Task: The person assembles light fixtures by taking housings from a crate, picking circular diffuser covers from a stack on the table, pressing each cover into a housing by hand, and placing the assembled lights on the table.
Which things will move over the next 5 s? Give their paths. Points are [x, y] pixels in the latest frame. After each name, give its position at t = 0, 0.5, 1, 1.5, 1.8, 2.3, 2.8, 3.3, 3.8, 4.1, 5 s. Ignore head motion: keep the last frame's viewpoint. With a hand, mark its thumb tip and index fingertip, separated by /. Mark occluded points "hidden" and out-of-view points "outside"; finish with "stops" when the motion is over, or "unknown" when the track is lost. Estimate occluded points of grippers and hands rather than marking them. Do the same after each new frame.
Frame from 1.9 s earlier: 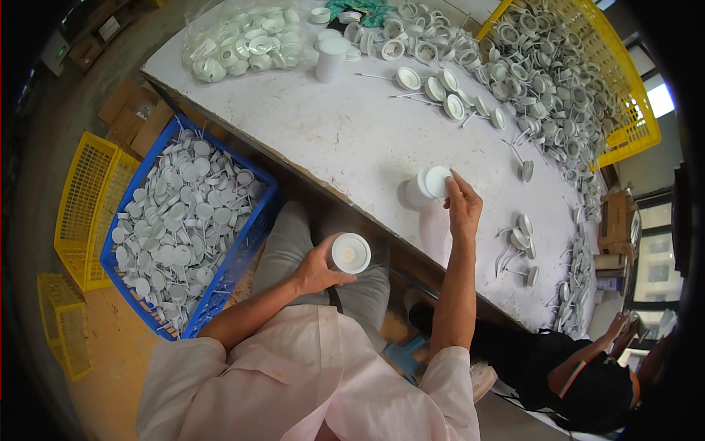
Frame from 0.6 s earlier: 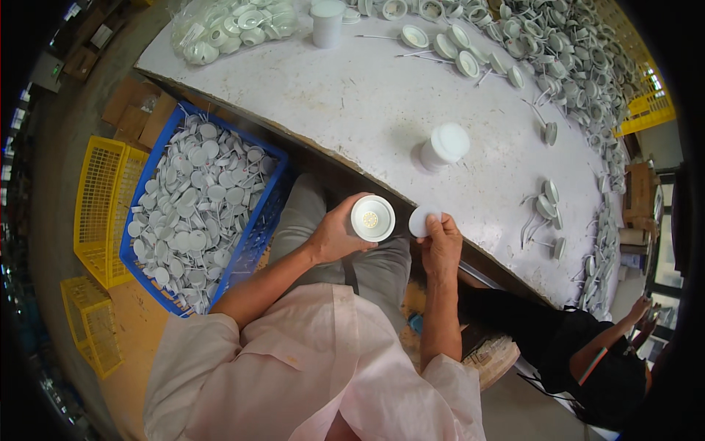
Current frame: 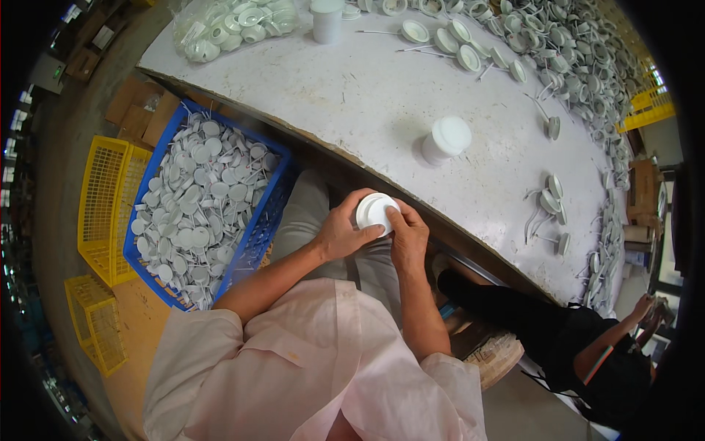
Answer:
white round light housing with wire: [376, 214] [371, 215] [363, 216] [343, 211] [270, 181] [197, 202] hidden hidden hidden hidden hidden
white circular diffuser cover: [381, 216] [373, 215] [364, 216] [343, 211] [271, 181] [197, 202] hidden hidden hidden hidden hidden
white round light housing with wire: hidden hidden hidden [532, 210] [532, 210] [534, 206] [480, 215] [364, 216] [360, 220] [363, 220] [375, 209]
white circular diffuser cover: [453, 135] [453, 135] [453, 135] [453, 135] [453, 135] [453, 135] [453, 135] [453, 135] [454, 135] [450, 137] [422, 209]
left hand: [381, 232]/[373, 192] [374, 222]/[369, 192] [365, 221]/[362, 195] [343, 207]/[340, 192] [258, 174]/[261, 173] [204, 206]/[199, 199] [384, 244]/[392, 200] [370, 237]/[362, 194] [367, 243]/[360, 203] [368, 244]/[362, 203] [377, 237]/[374, 186]
right hand: [390, 208]/[390, 202] [377, 209]/[381, 201] [369, 211]/[372, 209] [353, 206]/[352, 203] [433, 200]/[435, 193] [522, 205]/[546, 216] [459, 222]/[498, 210] [403, 216]/[419, 187] [463, 137]/[466, 140] [462, 143]/[466, 137] [427, 204]/[429, 198]

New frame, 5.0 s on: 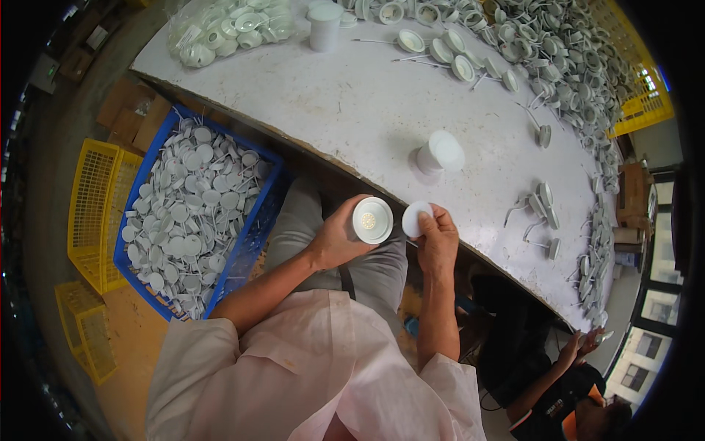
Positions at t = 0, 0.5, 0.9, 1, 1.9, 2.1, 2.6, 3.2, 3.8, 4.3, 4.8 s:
white round light housing with wire: [372, 220] [368, 223] [364, 225] [364, 225] [196, 191] hidden hidden hidden hidden hidden hidden
white circular diffuser cover: [418, 219] [372, 222] [365, 225] [365, 225] [196, 191] hidden hidden hidden hidden hidden hidden
white round light housing with wire: [536, 206] [536, 206] [536, 206] [536, 206] [536, 206] [536, 200] [518, 207] [377, 222] [355, 225] [368, 214] [363, 217]
white circular diffuser cover: [447, 151] [447, 151] [447, 151] [447, 151] [447, 151] [447, 151] [447, 151] [447, 151] [450, 160] [426, 204] [413, 210]
left hand: [372, 246]/[368, 196] [373, 237]/[368, 202] [364, 233]/[364, 203] [362, 234]/[364, 204] [195, 195]/[190, 186] [164, 207]/[154, 201] [311, 231]/[315, 221] [384, 248]/[372, 199] [368, 248]/[354, 205] [380, 235]/[368, 190] [370, 238]/[362, 192]
right hand: [421, 213]/[422, 207] [373, 220]/[378, 210] [367, 220]/[374, 212] [366, 221]/[373, 216] [514, 209]/[522, 218] [513, 201]/[519, 212] [496, 230]/[498, 236] [396, 251]/[402, 249] [461, 162]/[457, 177] [436, 206]/[433, 214] [416, 224]/[416, 216]

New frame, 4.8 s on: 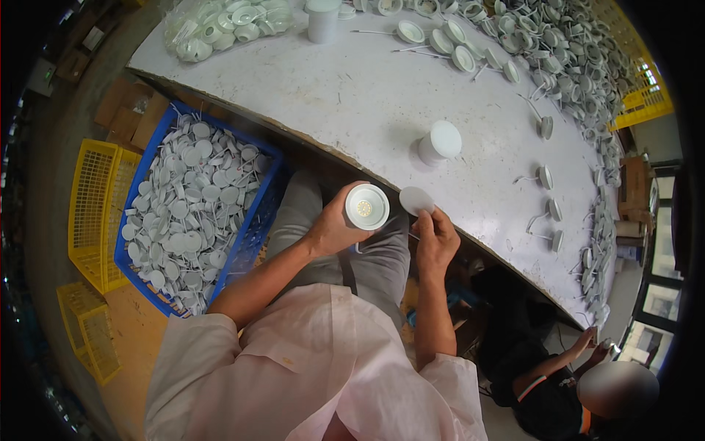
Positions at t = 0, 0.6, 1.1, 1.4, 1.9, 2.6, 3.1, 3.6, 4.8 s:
white round light housing with wire: [367, 207] [370, 211] [370, 213] [372, 216] [233, 171] [265, 186] [393, 256] [478, 268] [578, 284]
white circular diffuser cover: [416, 201] [373, 209] [370, 211] [372, 214] [232, 170] [271, 186] [382, 250] [463, 260] [573, 283]
left hand: [373, 230]/[364, 184] [373, 217]/[372, 188] [369, 213]/[373, 192] [368, 215]/[372, 195] [235, 176]/[230, 163] [279, 200]/[270, 166] [371, 267]/[380, 218] [427, 263]/[429, 263] [445, 265]/[447, 267]
right hand: [419, 216]/[420, 207] [388, 234]/[381, 217] [385, 235]/[377, 221] [383, 240]/[377, 223] [527, 231]/[550, 233] [415, 207]/[417, 198] [359, 261]/[397, 221] [437, 268]/[479, 253] [549, 280]/[548, 274]

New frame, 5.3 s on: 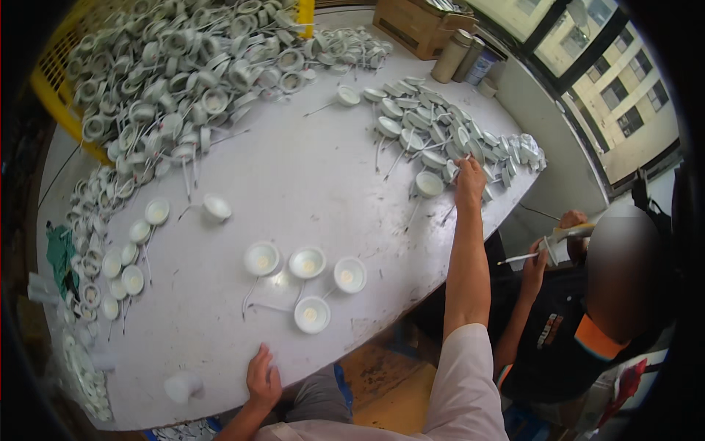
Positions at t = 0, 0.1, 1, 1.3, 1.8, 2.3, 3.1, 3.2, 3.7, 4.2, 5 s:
white round light housing with wire: [453, 169] [463, 140] hidden hidden hidden hidden hidden hidden hidden hidden hidden
white round light housing with wire: [312, 315] [312, 315] [312, 315] [312, 315] [326, 281] [324, 288] outside [235, 440] [236, 428] [233, 430] [225, 432]
white circular diffuser cover: [178, 388] [178, 388] [178, 388] [178, 388] [178, 388] [178, 388] [178, 388] [178, 388] [177, 385] [191, 405] outside
left hand: [274, 369]/[271, 358] [275, 372]/[271, 361] [283, 369]/[284, 361] [287, 396]/[286, 392] [261, 439]/[260, 435] outside/[260, 434] outside/[227, 435] outside/[222, 433] [252, 440]/[224, 422] outside/[219, 424] outside/[213, 422]
right hand: [466, 159]/[459, 159] [472, 146]/[467, 147] [491, 101]/[495, 86] [312, 321]/[303, 310] [312, 289]/[337, 262] [302, 297]/[325, 272] outside/[218, 435] [221, 401]/[220, 390] [184, 365]/[202, 368] [200, 381]/[206, 382] [244, 437]/outside

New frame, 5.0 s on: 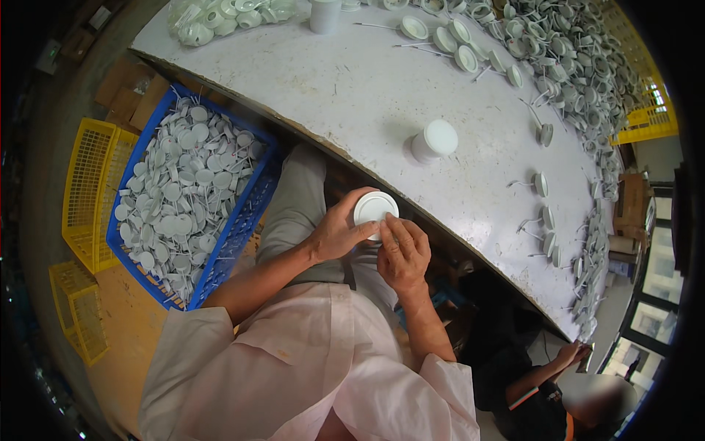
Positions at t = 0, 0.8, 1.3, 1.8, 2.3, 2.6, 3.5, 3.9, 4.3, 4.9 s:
white round light housing with wire: [376, 214] [371, 220] [358, 224] [223, 205] hidden hidden hidden hidden hidden hidden
white circular diffuser cover: [377, 213] [372, 220] [350, 224] [221, 205] hidden hidden hidden hidden hidden hidden
white round light housing with wire: [546, 217] [546, 217] [546, 217] [546, 217] [546, 217] [546, 217] [543, 222] [454, 202] [419, 169] [317, 170]
white round light housing with wire: [549, 244] [549, 244] [549, 244] [549, 244] [549, 244] [549, 244] [549, 244] [486, 249] hidden hidden
left hand: [378, 226]/[376, 192] [371, 219]/[373, 199] [357, 234]/[357, 205] [222, 211]/[213, 201] [235, 191]/[232, 181] [204, 199]/[204, 186] [236, 202]/[237, 197] [403, 243]/[408, 196] [423, 191]/[414, 150] [326, 188]/[308, 148]
right hand: [389, 241]/[384, 225] [380, 244]/[377, 231] [367, 224]/[371, 216] [384, 237]/[385, 233] [405, 248]/[406, 245] [459, 244]/[459, 242] [524, 232]/[520, 240] [438, 248]/[440, 252] [439, 228]/[446, 221] [460, 182]/[468, 173]

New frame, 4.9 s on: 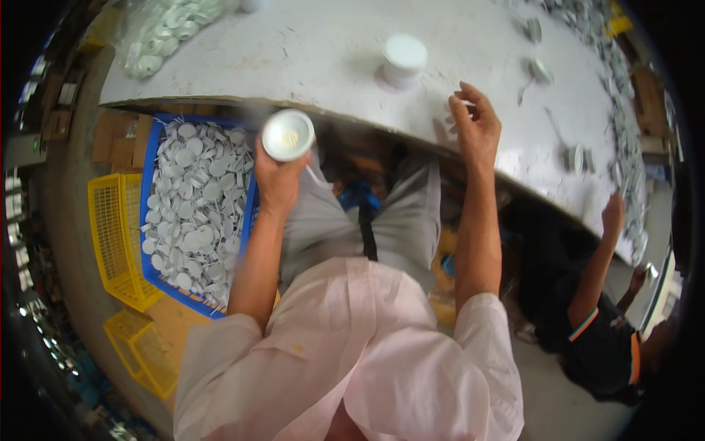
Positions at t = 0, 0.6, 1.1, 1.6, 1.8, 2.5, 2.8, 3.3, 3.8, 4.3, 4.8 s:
white round light housing with wire: [287, 136] [330, 181] [332, 196] [347, 176] [357, 167] [361, 167] [359, 169] [357, 169] [285, 149] [173, 236] hidden
white circular diffuser cover: [405, 52] [418, 53] [434, 57] [428, 94] [418, 112] [368, 164] [357, 168] [355, 168] [283, 149] [174, 235] hidden
left hand: [307, 151]/[276, 118] [355, 197]/[328, 157] [359, 213]/[335, 171] [366, 197]/[345, 151] [376, 189]/[355, 141] [378, 187]/[361, 140] [365, 175]/[356, 143] [363, 173]/[358, 142] [285, 149]/[282, 136] [180, 237]/[169, 242] [296, 242]/[299, 242]
right hand: [452, 100]/[460, 89] [442, 45]/[447, 56] [459, 47]/[460, 55] [452, 100]/[450, 82] [436, 119]/[435, 107] [385, 165]/[388, 155] [375, 168]/[382, 156] [371, 164]/[387, 167] [439, 144]/[440, 142] [443, 74]/[452, 69] [358, 150]/[357, 149]

